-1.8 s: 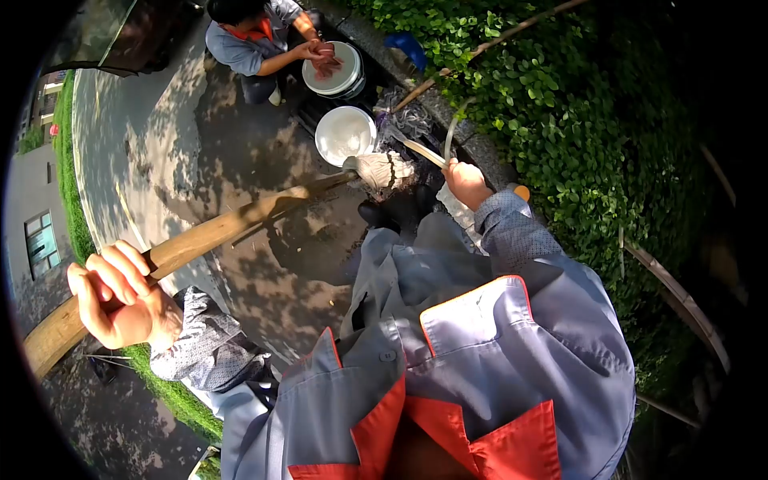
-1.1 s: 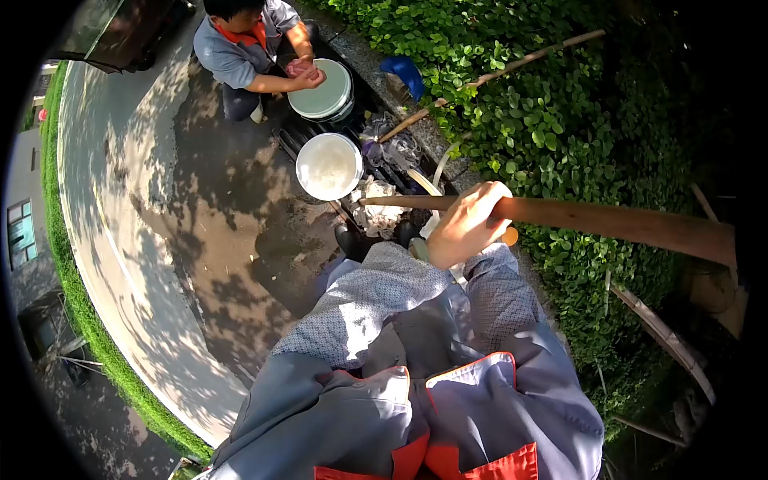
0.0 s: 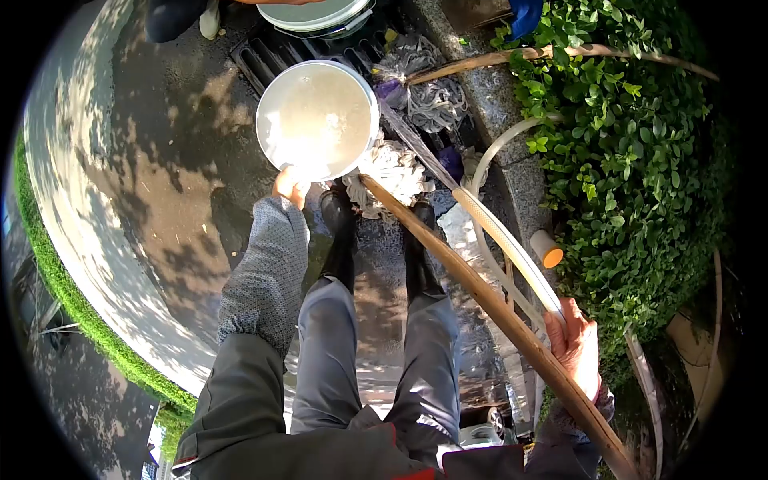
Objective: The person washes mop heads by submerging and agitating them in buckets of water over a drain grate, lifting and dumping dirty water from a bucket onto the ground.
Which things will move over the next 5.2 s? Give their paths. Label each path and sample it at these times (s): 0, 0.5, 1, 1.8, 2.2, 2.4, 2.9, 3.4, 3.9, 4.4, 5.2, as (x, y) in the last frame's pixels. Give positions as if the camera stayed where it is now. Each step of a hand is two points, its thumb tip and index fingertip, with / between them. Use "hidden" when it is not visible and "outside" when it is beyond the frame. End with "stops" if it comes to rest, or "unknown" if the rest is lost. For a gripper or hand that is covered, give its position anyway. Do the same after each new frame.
wooden-handled mop with white head: (480, 288) (480, 288) (480, 288) (480, 288) (480, 288) (480, 288) (480, 288) (506, 334) (434, 219) outside hidden
white plastic bucket: (317, 120) (322, 114) (349, 101) (242, 170) (223, 155) (314, 107) (323, 115) stops
translucent water hose: (514, 250) (494, 276) (499, 284) (510, 280) (510, 282) (508, 282) (502, 283) (499, 277) (446, 258) (432, 345) (391, 393)
left hand: (296, 164)/(302, 161) (298, 167)/(305, 163) (312, 112)/(305, 121) (278, 156)/(250, 155) (270, 155)/(247, 143) (278, 143)/(266, 145) (292, 161)/(292, 158) (544, 461)/(587, 435) (275, 446)/(246, 431) unknown
right hand: (551, 314)/(557, 306) (531, 338)/(541, 322) (532, 341)/(542, 327) (541, 333)/(549, 323) (540, 335)/(548, 322) (539, 337)/(546, 325) (531, 339)/(542, 327) (526, 336)/(542, 330) (448, 295)/(474, 272) (453, 374)/(482, 352) (413, 415)/(443, 391)

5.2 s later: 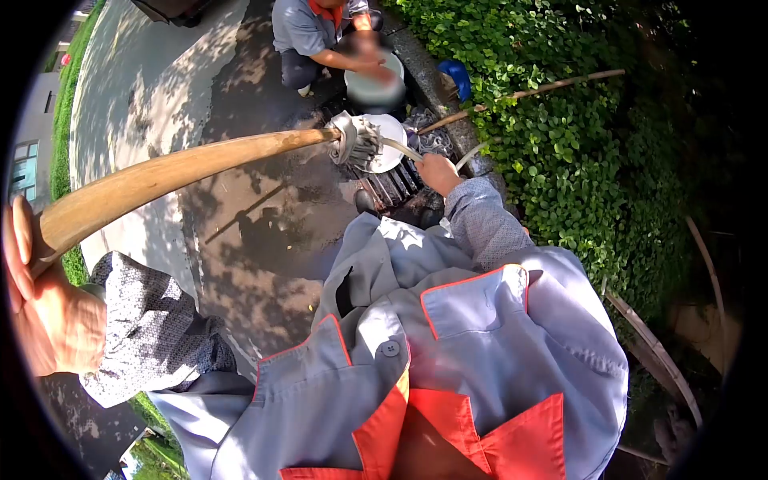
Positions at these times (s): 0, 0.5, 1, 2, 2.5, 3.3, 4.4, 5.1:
wooden-handled mop with white head: (210, 160) (230, 131) (214, 139) (283, 229) (260, 207) (248, 197) (239, 160) (224, 59)
translucent water hose: (410, 154) (393, 146) (387, 151) (401, 154) (389, 150) (389, 150) (394, 145) (407, 142)
right hand: (417, 164)/(427, 168) (395, 156)/(405, 161) (396, 166)/(403, 166) (408, 168)/(418, 169) (395, 161)/(406, 161) (398, 161)/(409, 162) (400, 155)/(413, 156) (413, 154)/(423, 155)

